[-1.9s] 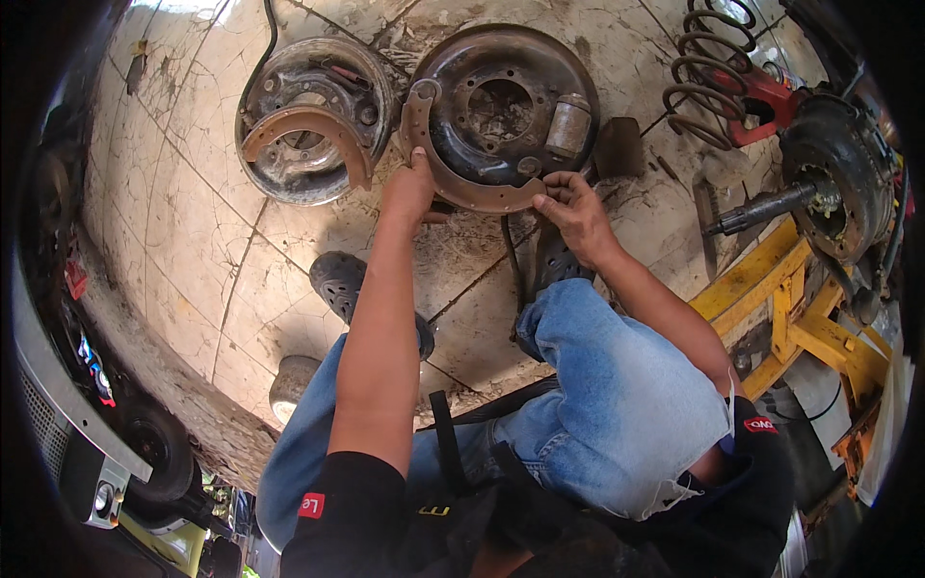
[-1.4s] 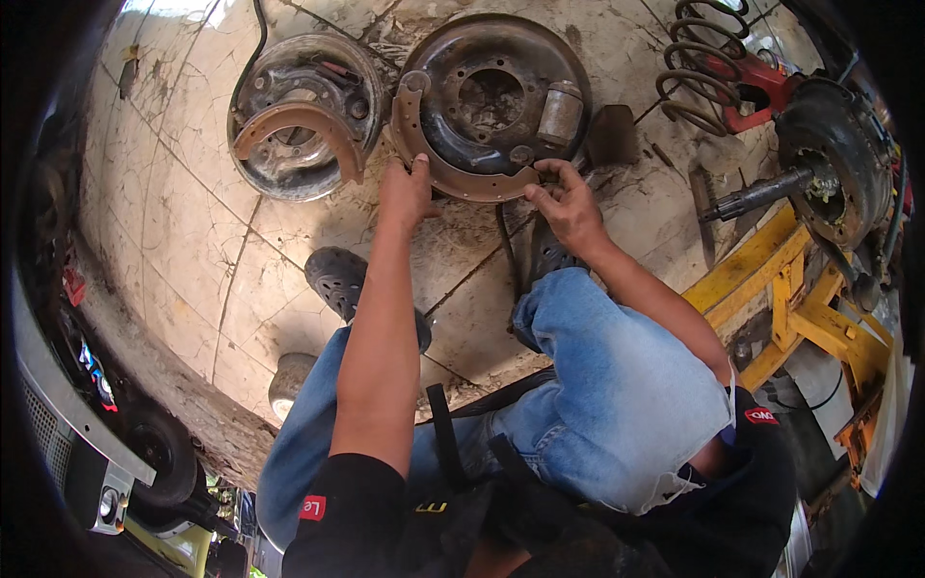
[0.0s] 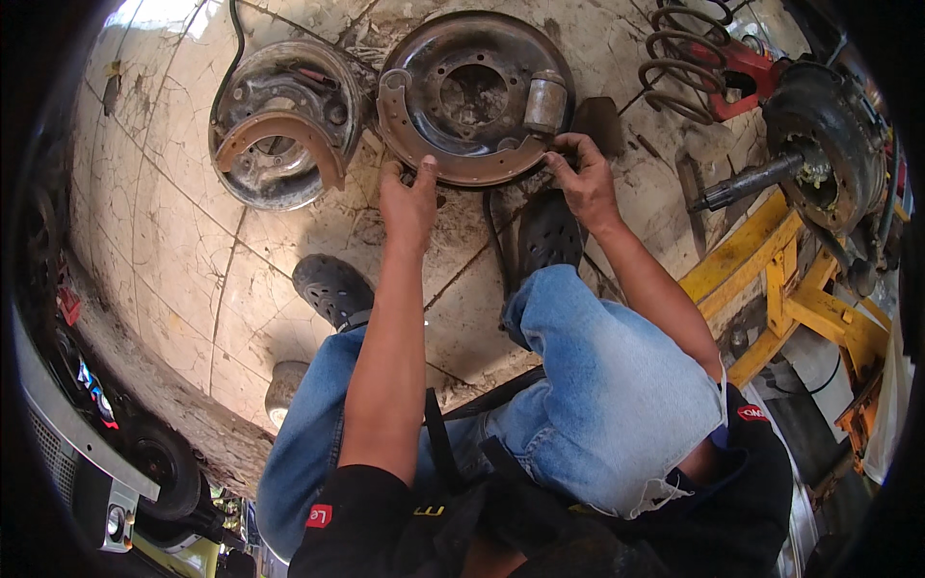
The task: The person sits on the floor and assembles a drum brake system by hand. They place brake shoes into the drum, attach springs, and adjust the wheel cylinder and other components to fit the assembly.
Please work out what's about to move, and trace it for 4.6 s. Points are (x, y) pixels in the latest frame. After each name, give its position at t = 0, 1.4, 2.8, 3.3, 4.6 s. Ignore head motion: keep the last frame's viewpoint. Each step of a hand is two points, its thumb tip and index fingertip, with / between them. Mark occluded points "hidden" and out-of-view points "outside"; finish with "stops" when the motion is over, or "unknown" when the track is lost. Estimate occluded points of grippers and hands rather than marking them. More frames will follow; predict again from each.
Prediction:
rusty brake shoe with lever: (435, 165) (419, 122) (413, 140) stops
rusty curved brake shoe: (286, 124) (286, 124) (404, 48) (560, 12) (530, 31)
black backing plate with wheel cylinder: (474, 97) (487, 81) (484, 94) stops
left hand: (434, 158)/(412, 162) (434, 130)/(424, 137) (478, 125)/(435, 97) (417, 138)/(378, 136) (430, 145)/(403, 140)
right hand: (547, 159)/(554, 141) (517, 165)/(532, 101) (480, 81)/(478, 50) outside (503, 17)/(507, 6)

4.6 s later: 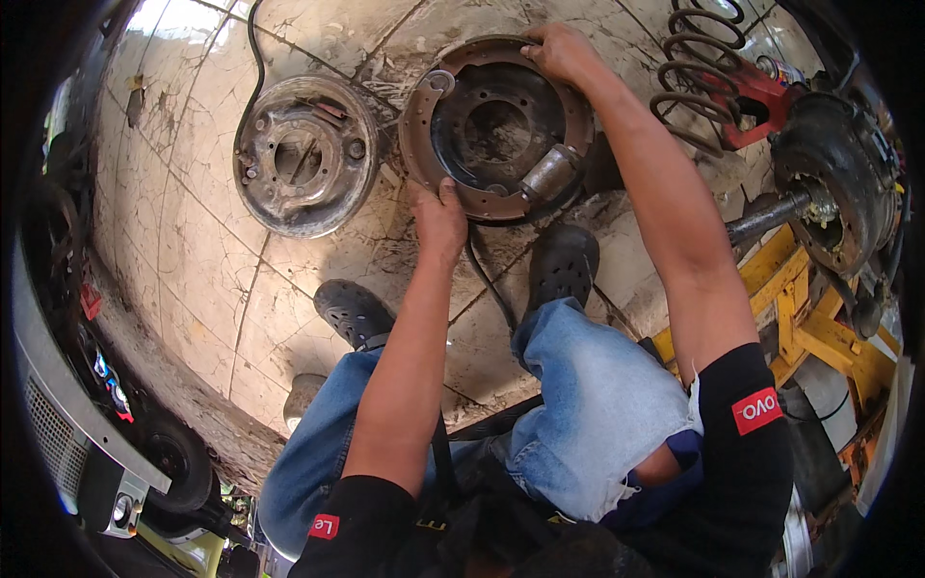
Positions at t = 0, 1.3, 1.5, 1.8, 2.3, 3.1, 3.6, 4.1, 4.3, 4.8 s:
rusty brake shoe with lever: (434, 176) (433, 174) (432, 172) (432, 172) (430, 170) (423, 170) (423, 170) (433, 179) (432, 180) (412, 184)
rusty curved brake shoe: (545, 61) (552, 64) (551, 64) (548, 65) (586, 27) (540, 71) (514, 56) (531, 60) stops
left hand: (446, 180)/(421, 172) (445, 179)/(420, 170) (445, 179)/(421, 171) (443, 180)/(415, 173) (427, 179)/(399, 175) (432, 123)/(452, 116) (406, 114)/(380, 115) (412, 141)/(396, 148) (410, 142)/(392, 143) (387, 132)/(379, 129)
right hand: (517, 48)/(521, 36) (523, 50)/(520, 34) (529, 50)/(524, 34) (519, 53)/(516, 37) (591, 9)/outside (582, 80)/(550, 51) (513, 88)/(527, 67) (525, 80)/(552, 66) (522, 80)/(550, 67) (521, 85)/(544, 64)

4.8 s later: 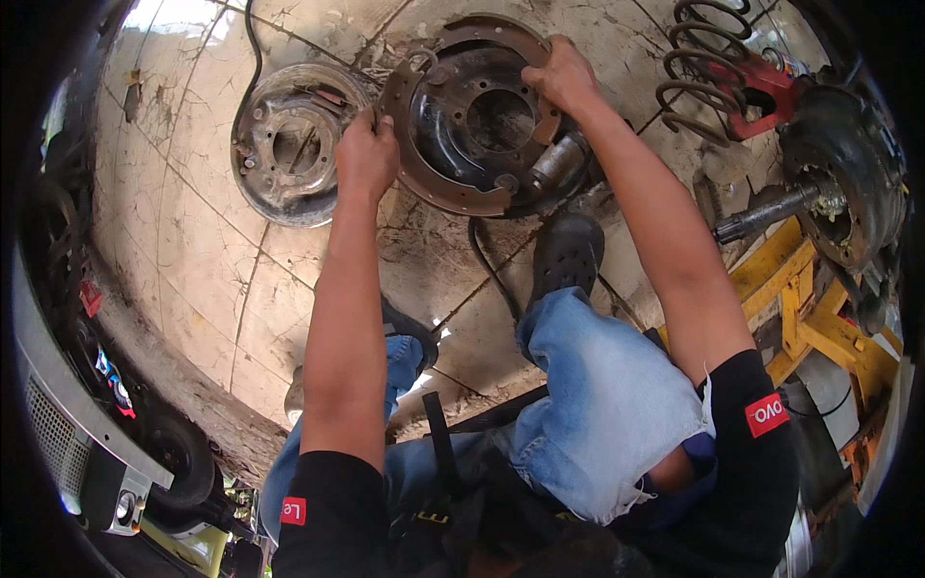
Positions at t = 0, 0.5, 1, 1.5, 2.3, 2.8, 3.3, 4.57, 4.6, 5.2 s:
rusty brake shoe with lever: (413, 169) (418, 192) (433, 175) (435, 172) (433, 171) (434, 170) (432, 168) (430, 171) (429, 172) (437, 172)
left hand: (387, 118)/(379, 115) (392, 150)/(385, 160) (406, 129)/(398, 133) (411, 126)/(401, 125) (432, 128)/(403, 133) (435, 128)/(407, 132) (432, 129)/(400, 129) (434, 136)/(395, 132) (441, 145)/(397, 140) (498, 216)/(434, 172)
right hand: (524, 71)/(547, 50) (524, 71)/(548, 44) (524, 72)/(545, 48) (524, 71)/(546, 50) (543, 65)/(525, 20) (539, 72)/(521, 22) (531, 67)/(518, 21) (524, 74)/(529, 32) (526, 74)/(531, 31) (544, 61)/(545, 42)

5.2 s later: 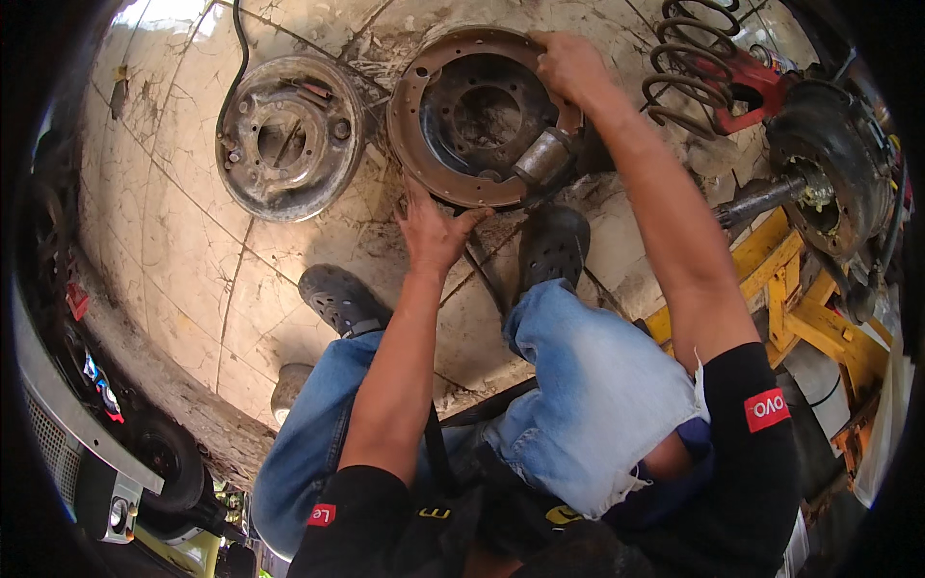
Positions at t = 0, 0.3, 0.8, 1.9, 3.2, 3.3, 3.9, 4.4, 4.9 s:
small dark brake spring: (312, 98) (312, 98) (312, 98) (312, 98) (306, 97) (310, 95) (428, 130) (503, 78) (523, 66)
left hand: (485, 210)/(420, 166) (454, 180)/(395, 157) (430, 131)/(407, 133) (434, 128)/(397, 109) (314, 84)/(295, 90) (317, 84)/(301, 90) (424, 110)/(412, 102) (417, 141)/(379, 135) (433, 145)/(420, 161)
right hand: (533, 57)/(534, 39) (480, 56)/(476, 19) (433, 65)/(435, 40) (448, 69)/(428, 50) (560, 51)/(548, 39) (565, 50)/(553, 37) (442, 140)/(438, 122) (497, 83)/(499, 75) (519, 68)/(516, 65)

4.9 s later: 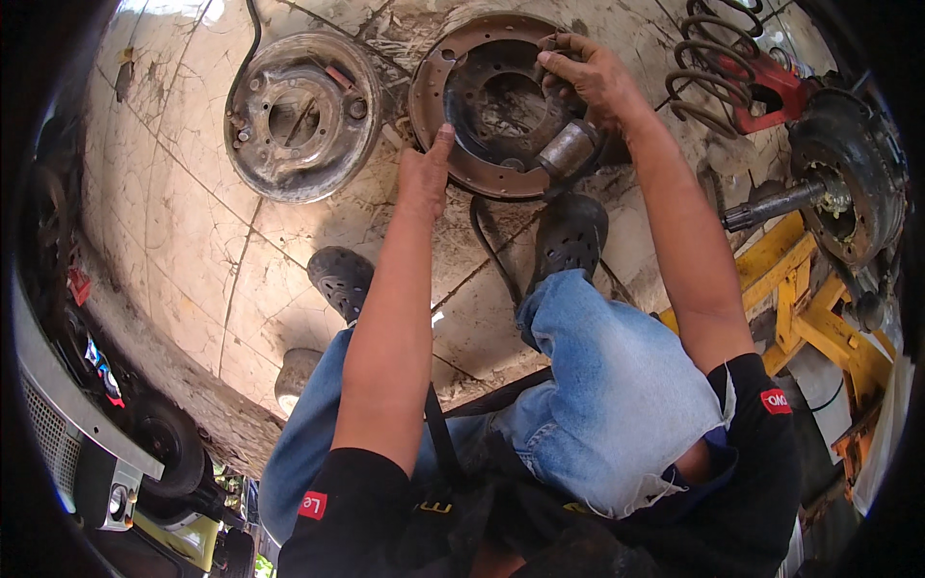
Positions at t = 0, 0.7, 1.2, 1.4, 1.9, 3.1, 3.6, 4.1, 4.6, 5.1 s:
small dark brake spring: (549, 51) (587, 49) (598, 65) (604, 67) (597, 72) (577, 82) (573, 67) (570, 72) (565, 59) (556, 62)
right hand: (545, 52)/(541, 49) (590, 38)/(582, 32) (602, 67)/(599, 57) (610, 67)/(597, 53) (595, 77)/(589, 55) (585, 86)/(570, 63) (578, 71)/(565, 49) (582, 77)/(561, 56) (561, 64)/(555, 39) (552, 71)/(552, 56)

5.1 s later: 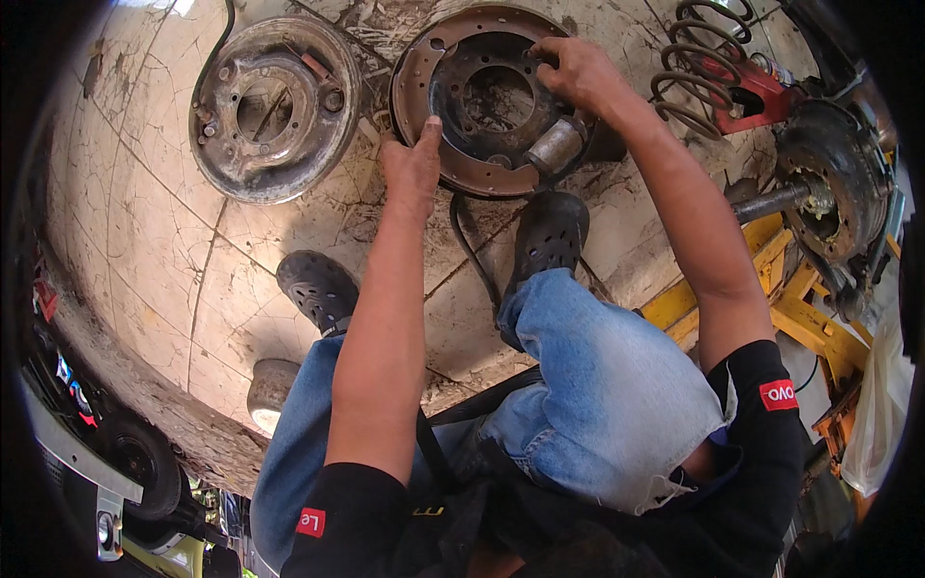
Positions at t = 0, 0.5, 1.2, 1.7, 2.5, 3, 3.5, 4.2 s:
small dark brake spring: (542, 58) hidden hidden (533, 43) (616, 50) (593, 83) (567, 111) (558, 111)
left hand: (439, 117)/(410, 127) (454, 131)/(395, 131) (450, 122)/(405, 118) (429, 117)/(406, 123) (423, 124)/(407, 121) (423, 119)/(411, 136) (433, 125)/(415, 131) (445, 132)/(425, 132)
right hand: (539, 67)/(538, 52) (534, 38)/outside (538, 55)/(534, 42) (533, 38)/(529, 37) (606, 47)/(605, 32) (587, 95)/(594, 78) (579, 117)/(564, 97) (570, 114)/(551, 98)

